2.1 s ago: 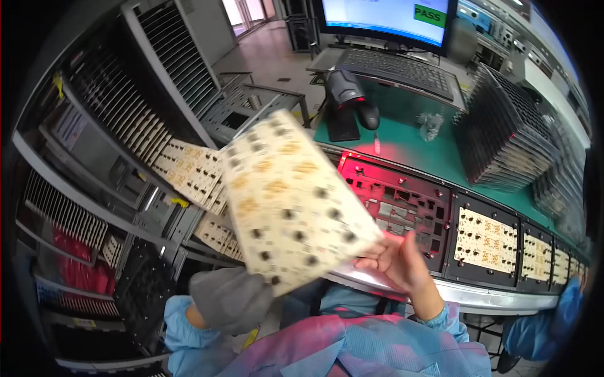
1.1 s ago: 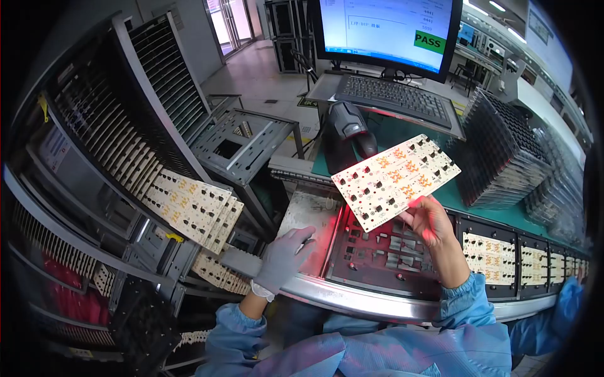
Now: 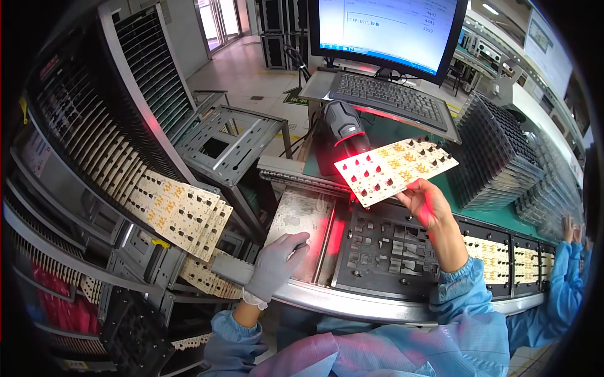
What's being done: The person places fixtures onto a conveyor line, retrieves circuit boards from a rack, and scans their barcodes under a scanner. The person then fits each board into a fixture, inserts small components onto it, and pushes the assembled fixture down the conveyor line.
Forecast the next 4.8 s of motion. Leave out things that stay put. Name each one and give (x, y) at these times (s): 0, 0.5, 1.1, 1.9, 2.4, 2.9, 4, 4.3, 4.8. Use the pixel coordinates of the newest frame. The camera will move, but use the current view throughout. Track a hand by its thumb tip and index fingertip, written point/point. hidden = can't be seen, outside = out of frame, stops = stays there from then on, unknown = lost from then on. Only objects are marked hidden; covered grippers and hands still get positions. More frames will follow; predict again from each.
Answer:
cream circuit board: (396, 170) (391, 161) (423, 217) (413, 249) (415, 252) stops
black fixture tray: (392, 250) (392, 250) (392, 250) (392, 250) (392, 250) (392, 250) (392, 250) (392, 250) (424, 241)
small round black component: hidden hidden hidden hidden hidden hidden hidden (525, 155) (464, 233)
left hand: (306, 250)/(305, 237) (306, 249)/(305, 237) (307, 250)/(305, 237) (385, 275)/(390, 253) (401, 228)/(398, 214) (391, 222)/(391, 220) (393, 209)/(398, 198) (388, 207)/(392, 197) (382, 206)/(386, 197)
right hand: (409, 183)/(402, 172) (397, 172)/(391, 162) (452, 220)/(431, 209) (445, 253)/(445, 231) (460, 233)/(462, 225) (456, 236)/(458, 233) (527, 156)/(529, 154) (523, 158)/(528, 157) (470, 233)/(469, 228)

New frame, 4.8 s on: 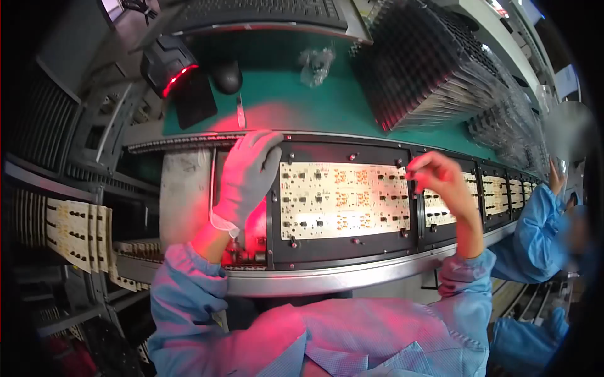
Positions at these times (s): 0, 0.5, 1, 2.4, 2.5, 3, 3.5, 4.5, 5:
small round black component: (410, 173) (383, 175) (381, 183) (374, 184) stops
small round black component: hidden hidden hidden hidden hidden (483, 72) (440, 156) (381, 205) (380, 204)
left hand: (277, 151)/(278, 137) (270, 152)/(272, 142) (271, 156)/(272, 145) (266, 164)/(268, 151) (267, 167)/(269, 153) (262, 166)/(265, 153) (259, 167)/(262, 151) (250, 166)/(253, 150) (247, 167)/(252, 151)
right hand: (419, 173)/(416, 167) (380, 182)/(378, 168) (385, 186)/(379, 177) (402, 167)/(400, 154) (457, 130)/(459, 116) (482, 77)/(488, 72) (437, 159)/(441, 146) (382, 209)/(385, 200) (379, 208)/(383, 199)

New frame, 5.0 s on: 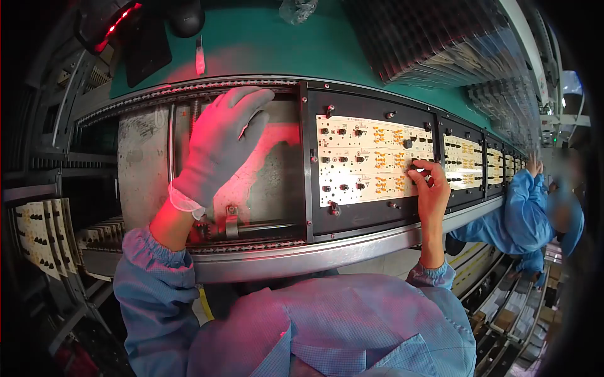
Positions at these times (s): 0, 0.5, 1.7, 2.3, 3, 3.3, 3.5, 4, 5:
small round black component: hidden hidden (505, 40) (465, 150) (411, 189) stops
left hand: (259, 116)/(267, 94) (255, 118)/(264, 97) (243, 128)/(252, 107) (234, 128)/(243, 107) (230, 122)/(236, 103) (230, 125)/(236, 105) (228, 126)/(234, 106) (225, 128)/(231, 109) (216, 131)/(221, 113)
right hand: (411, 171)/(415, 162) (409, 171)/(414, 160) (505, 37)/(509, 42) (463, 160)/(461, 143) (408, 195)/(413, 186) stops

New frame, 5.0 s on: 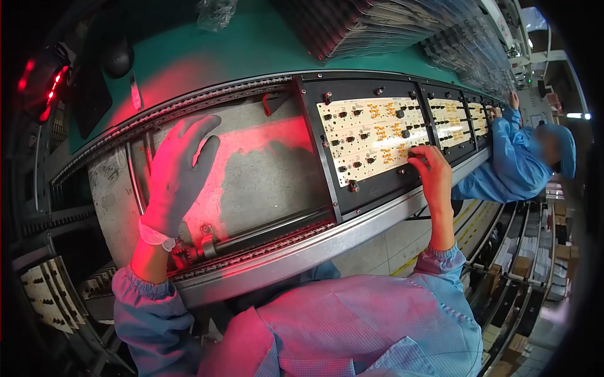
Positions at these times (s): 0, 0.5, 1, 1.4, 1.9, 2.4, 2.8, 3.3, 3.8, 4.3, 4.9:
cream circuit board: (42, 296) (42, 296) (42, 296) (42, 296) (42, 296) (42, 296) (42, 296) (42, 296) (42, 296) (46, 296) (136, 253)
black fixture tray: hidden hidden hidden outside outside outside (152, 246) (175, 196) (183, 184) (160, 246) (160, 246)
left hand: (214, 141)/(215, 121) (204, 143)/(206, 122) (145, 320)/(123, 308) unknown
right hand: (413, 159)/(415, 150) (420, 159)/(422, 150) (265, 272)/(249, 252) (170, 368)/(176, 367) outside (113, 370)/(104, 350) (270, 152)/(242, 165) (279, 116)/(261, 145) (313, 119)/(288, 105) (272, 278)/(226, 248) (180, 253)/(152, 234)

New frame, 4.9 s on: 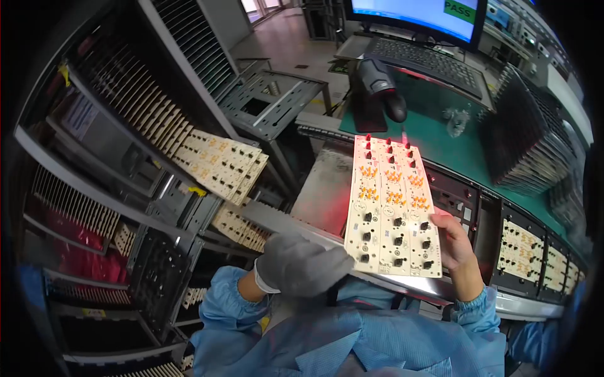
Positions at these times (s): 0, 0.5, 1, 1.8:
cream circuit board: (392, 205) (423, 142) (427, 134) (423, 127)
left hand: (332, 262)/(342, 256) (325, 191)/(320, 169) stops
right hand: (435, 216)/(414, 203) (432, 165)/(426, 153) (435, 152)/(431, 141) (427, 141)/(423, 134)

